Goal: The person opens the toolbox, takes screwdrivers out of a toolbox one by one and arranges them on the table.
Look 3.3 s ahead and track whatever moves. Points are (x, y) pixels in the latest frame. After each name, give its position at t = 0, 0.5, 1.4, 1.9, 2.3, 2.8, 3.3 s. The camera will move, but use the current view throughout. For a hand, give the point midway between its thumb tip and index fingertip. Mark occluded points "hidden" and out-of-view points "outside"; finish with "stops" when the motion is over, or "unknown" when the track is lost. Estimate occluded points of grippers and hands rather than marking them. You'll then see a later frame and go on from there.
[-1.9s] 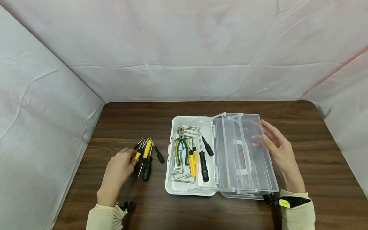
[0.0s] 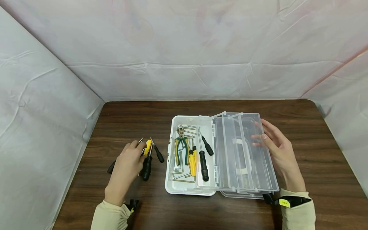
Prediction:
left hand: (144, 153) (164, 148) (202, 166) (207, 171) (208, 176) (210, 179) unknown

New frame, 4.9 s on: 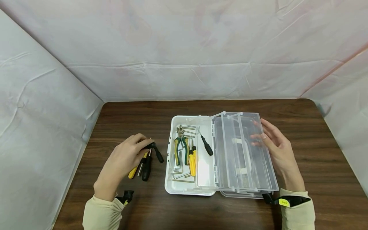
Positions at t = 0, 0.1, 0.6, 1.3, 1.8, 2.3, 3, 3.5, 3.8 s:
large black screwdriver: (140, 148) (135, 149) (117, 151) (121, 153) (125, 154) stops
left hand: (148, 146) (145, 146) (128, 144) (125, 144) (128, 142) (128, 141) (136, 134) (163, 136) unknown

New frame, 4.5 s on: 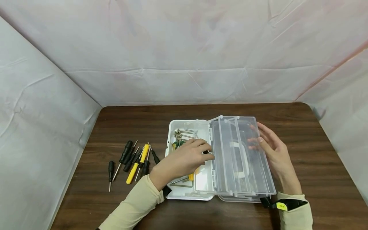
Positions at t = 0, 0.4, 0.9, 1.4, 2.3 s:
small black screwdriver: (204, 148) (204, 147) (205, 147) (205, 146) (192, 140)
left hand: (208, 161) (209, 161) (209, 163) (211, 161) (197, 149)

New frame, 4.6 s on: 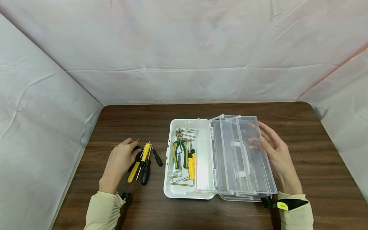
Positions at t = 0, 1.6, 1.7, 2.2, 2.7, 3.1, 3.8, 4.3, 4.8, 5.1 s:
left hand: (138, 148) (150, 147) (153, 146) (167, 150) (183, 166) (189, 174) (190, 177) (189, 177) stops

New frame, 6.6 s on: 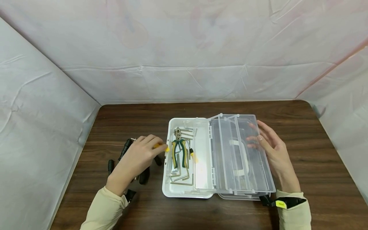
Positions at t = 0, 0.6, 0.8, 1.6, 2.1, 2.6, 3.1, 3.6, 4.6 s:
yellow-handled screwdriver: hidden (142, 147) (138, 149) (132, 155) (133, 156) (134, 156) hidden hidden (133, 159)

